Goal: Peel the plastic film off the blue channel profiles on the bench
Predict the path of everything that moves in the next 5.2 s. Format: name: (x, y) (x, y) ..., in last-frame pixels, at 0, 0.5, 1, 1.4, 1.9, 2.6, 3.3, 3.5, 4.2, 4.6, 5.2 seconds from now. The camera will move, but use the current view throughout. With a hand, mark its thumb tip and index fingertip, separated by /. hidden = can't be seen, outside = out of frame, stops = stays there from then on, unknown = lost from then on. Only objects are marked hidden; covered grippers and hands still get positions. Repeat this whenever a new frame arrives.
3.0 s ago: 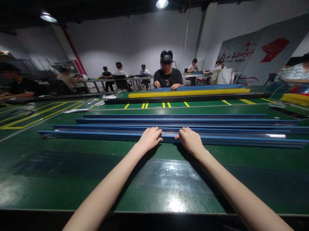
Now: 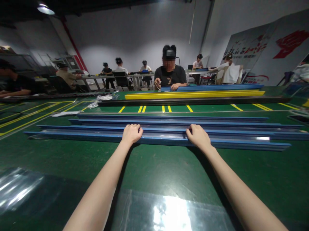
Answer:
long blue channel profile: (176, 123) (176, 123) (176, 123) (176, 123) (176, 125) (174, 126) (179, 116) (179, 118) (173, 140) (171, 147) (168, 152)
left hand: (141, 128)/(140, 131) (142, 128)/(140, 131) (142, 130)/(141, 132) (152, 124)/(149, 124) (165, 124)/(164, 116) (167, 124)/(162, 116) (173, 116)/(168, 107) (176, 119)/(168, 108) (167, 157)/(160, 137) (159, 165)/(154, 144) (157, 168)/(153, 146)
right hand: (188, 129)/(189, 131) (189, 130)/(190, 132) (192, 132)/(191, 133) (186, 128)/(188, 131) (179, 124)/(181, 118) (176, 123)/(180, 118) (187, 116)/(192, 108) (192, 118)/(197, 110) (188, 155)/(195, 141) (179, 166)/(188, 151) (177, 169)/(185, 154)

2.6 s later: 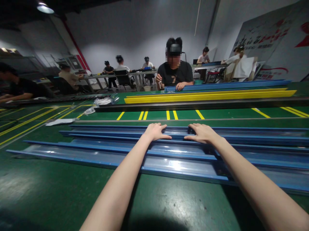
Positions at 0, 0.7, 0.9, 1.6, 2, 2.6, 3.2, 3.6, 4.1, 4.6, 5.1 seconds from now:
long blue channel profile: (180, 133) (187, 126) (190, 133) (185, 188) (181, 198) (178, 204) (169, 195) (159, 194) (135, 195) (121, 198) (96, 205)
left hand: (172, 139)/(166, 126) (182, 133)/(173, 117) (186, 143)/(175, 122) (175, 210)/(164, 165) (163, 212)/(156, 173) (161, 216)/(155, 175) (208, 200)/(197, 185) (198, 193)/(184, 184) (152, 183)/(148, 179) (184, 192)/(178, 186) (188, 198)/(182, 190)
right hand: (184, 137)/(189, 129) (199, 132)/(205, 119) (208, 140)/(215, 124) (208, 208)/(215, 177) (193, 218)/(203, 187) (190, 221)/(199, 189) (247, 208)/(239, 199) (244, 207)/(236, 195) (259, 208)/(253, 201) (244, 207)/(237, 200) (207, 200)/(204, 197)

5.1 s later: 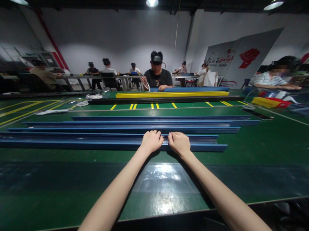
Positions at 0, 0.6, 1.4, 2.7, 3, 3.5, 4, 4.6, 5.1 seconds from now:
long blue channel profile: (109, 143) (95, 142) (98, 140) (103, 139) (103, 140) (103, 140) (106, 140) stops
left hand: (162, 136)/(159, 137) (148, 134)/(147, 137) (151, 133)/(148, 135) (163, 133)/(161, 133) (163, 134)/(161, 134) (166, 132)/(166, 133) (170, 174)/(168, 166) (167, 172)/(166, 166) (169, 169)/(167, 164)
right hand: (170, 134)/(171, 138) (159, 134)/(161, 137) (178, 132)/(180, 136) (178, 132)/(179, 135) (179, 134)/(179, 135) (179, 134)/(179, 135) (179, 133)/(179, 134) (179, 133)/(179, 134) (181, 135)/(183, 133)

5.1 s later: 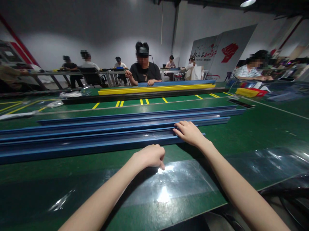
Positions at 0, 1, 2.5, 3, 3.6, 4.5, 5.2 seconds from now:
long blue channel profile: (86, 146) (86, 145) (86, 145) (84, 144) (82, 145) (80, 147) (80, 149)
clear plastic film strip: (158, 178) (156, 146) (152, 138) (147, 137) (143, 137) stops
left hand: (163, 170)/(161, 164) (155, 131)/(153, 131) (156, 132)/(153, 132) (156, 132)/(153, 133) (156, 132)/(154, 133) (154, 133)/(153, 133) (155, 132)/(154, 130)
right hand: (174, 130)/(176, 128) (177, 127)/(175, 126) (173, 132)/(172, 128) (181, 127)/(182, 128) (173, 129)/(173, 130) (181, 125)/(184, 130) (178, 128)/(180, 128)

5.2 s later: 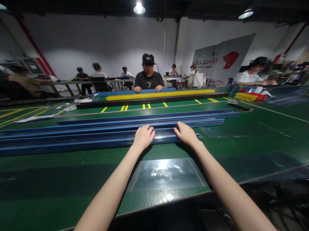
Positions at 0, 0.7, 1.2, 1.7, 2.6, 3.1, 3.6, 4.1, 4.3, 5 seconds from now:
long blue channel profile: (93, 142) (94, 142) (95, 142) (91, 144) (91, 144) (89, 146) (90, 148) (90, 149) (91, 148) (92, 148)
clear plastic film strip: (142, 137) (141, 137) (140, 137) (139, 138) (139, 138) (138, 140) (138, 142) stops
left hand: (154, 131)/(153, 130) (153, 131)/(152, 131) (151, 131)/(152, 131) (148, 134)/(151, 132) (156, 135)/(153, 129) (157, 137)/(154, 133) (157, 140)/(154, 135) (155, 139)/(155, 134) (152, 138)/(154, 134) (165, 144)/(167, 139)
right hand: (175, 128)/(177, 129) (174, 126)/(176, 129) (172, 127)/(174, 129) (177, 129)/(177, 131) (174, 134)/(174, 132) (176, 133)/(178, 135) (187, 134)/(187, 138) (189, 138)/(186, 138) (186, 140)/(184, 140) (181, 141)/(178, 140)

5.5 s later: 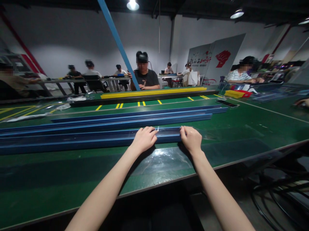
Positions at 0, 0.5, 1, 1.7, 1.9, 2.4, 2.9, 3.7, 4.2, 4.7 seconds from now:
left hand: (155, 135)/(158, 133) (153, 132)/(152, 135) (154, 132)/(151, 133) (162, 137)/(161, 134) (161, 136)/(158, 136) (159, 134)/(154, 135) (167, 143)/(166, 136) (161, 133)/(155, 137) (165, 141)/(165, 135) (164, 138)/(159, 138)
right hand: (182, 128)/(180, 130) (181, 129)/(180, 133) (175, 132)/(175, 132) (174, 132)/(173, 132) (179, 130)/(177, 131) (181, 130)/(180, 133) (175, 133)/(173, 133) (183, 128)/(182, 130) (175, 132)/(173, 132) (178, 130)/(176, 129)

